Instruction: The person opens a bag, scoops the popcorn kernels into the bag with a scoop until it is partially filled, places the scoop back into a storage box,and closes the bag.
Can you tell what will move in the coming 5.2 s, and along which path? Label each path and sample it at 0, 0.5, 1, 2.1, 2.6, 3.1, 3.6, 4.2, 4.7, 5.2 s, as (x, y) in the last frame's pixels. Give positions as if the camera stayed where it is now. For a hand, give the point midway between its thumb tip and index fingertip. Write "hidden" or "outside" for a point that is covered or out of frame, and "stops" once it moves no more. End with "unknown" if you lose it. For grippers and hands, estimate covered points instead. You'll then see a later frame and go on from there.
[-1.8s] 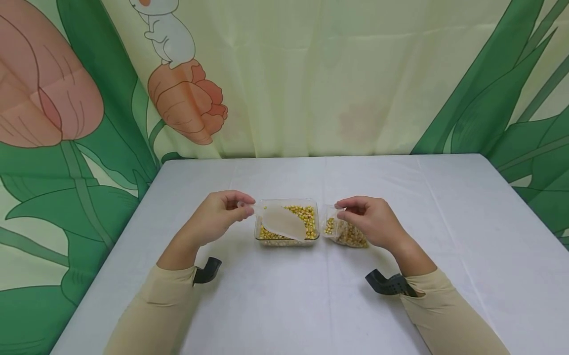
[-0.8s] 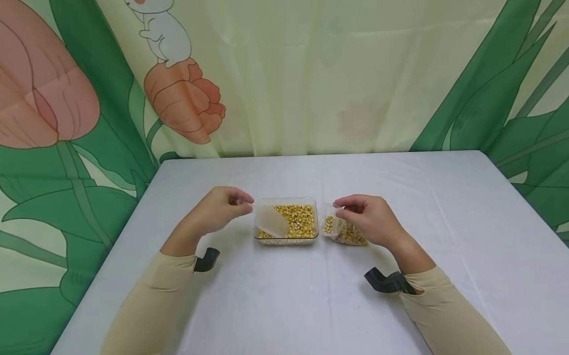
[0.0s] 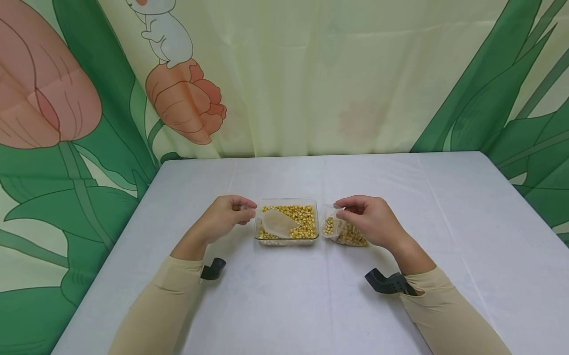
translucent plastic scoop: (276, 222) (282, 223) (282, 222) (283, 219) (282, 216) (281, 213) (282, 209) (285, 210) (292, 213) (298, 212)
left hand: (259, 212) (264, 216) (263, 215) (261, 214) (256, 213) (255, 210) (257, 208) (259, 208) (264, 209) (270, 207)

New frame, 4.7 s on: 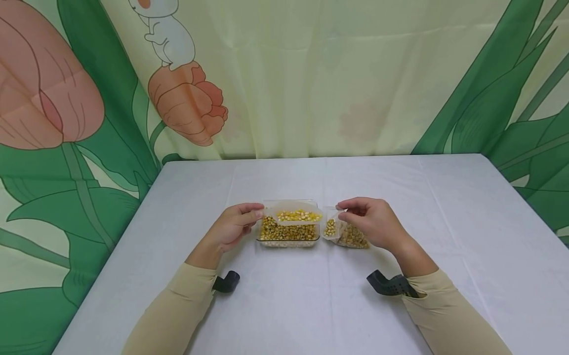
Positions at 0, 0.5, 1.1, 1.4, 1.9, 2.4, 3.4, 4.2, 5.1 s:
translucent plastic scoop: (293, 214) (299, 212) (306, 211) (312, 213) (318, 215) (319, 215) (310, 205) (283, 212) (283, 223)
left hand: (265, 211) (271, 208) (280, 207) (286, 207) (296, 211) (298, 210) (276, 200) (254, 203) (258, 217)
right hand: (343, 213) (342, 213) (342, 213) (342, 212) (343, 212) (343, 212) (342, 213) (345, 209) (349, 203)

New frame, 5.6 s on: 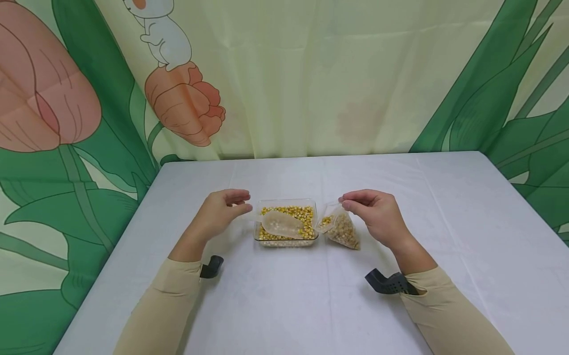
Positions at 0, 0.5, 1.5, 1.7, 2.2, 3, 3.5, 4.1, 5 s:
left hand: (254, 201) (287, 202) (331, 209) (329, 207) (325, 201) (326, 200) (328, 200) (330, 199) (329, 208)
right hand: (347, 202) (345, 204) (344, 204) (344, 203) (341, 214) (342, 227) (359, 215) (371, 203) (367, 205)

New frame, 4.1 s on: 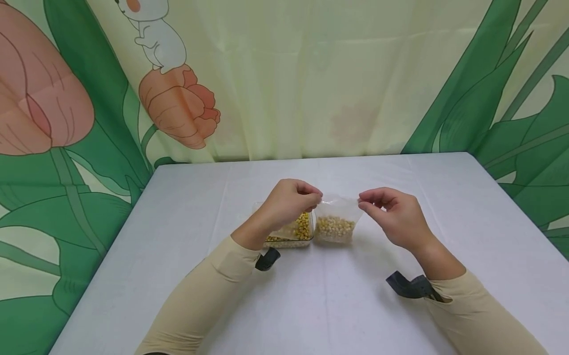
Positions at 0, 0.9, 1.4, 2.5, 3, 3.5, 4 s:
left hand: (324, 199) (324, 209) stops
right hand: (364, 203) (361, 205) (362, 206) (329, 204) (329, 204) (341, 205) (354, 205)

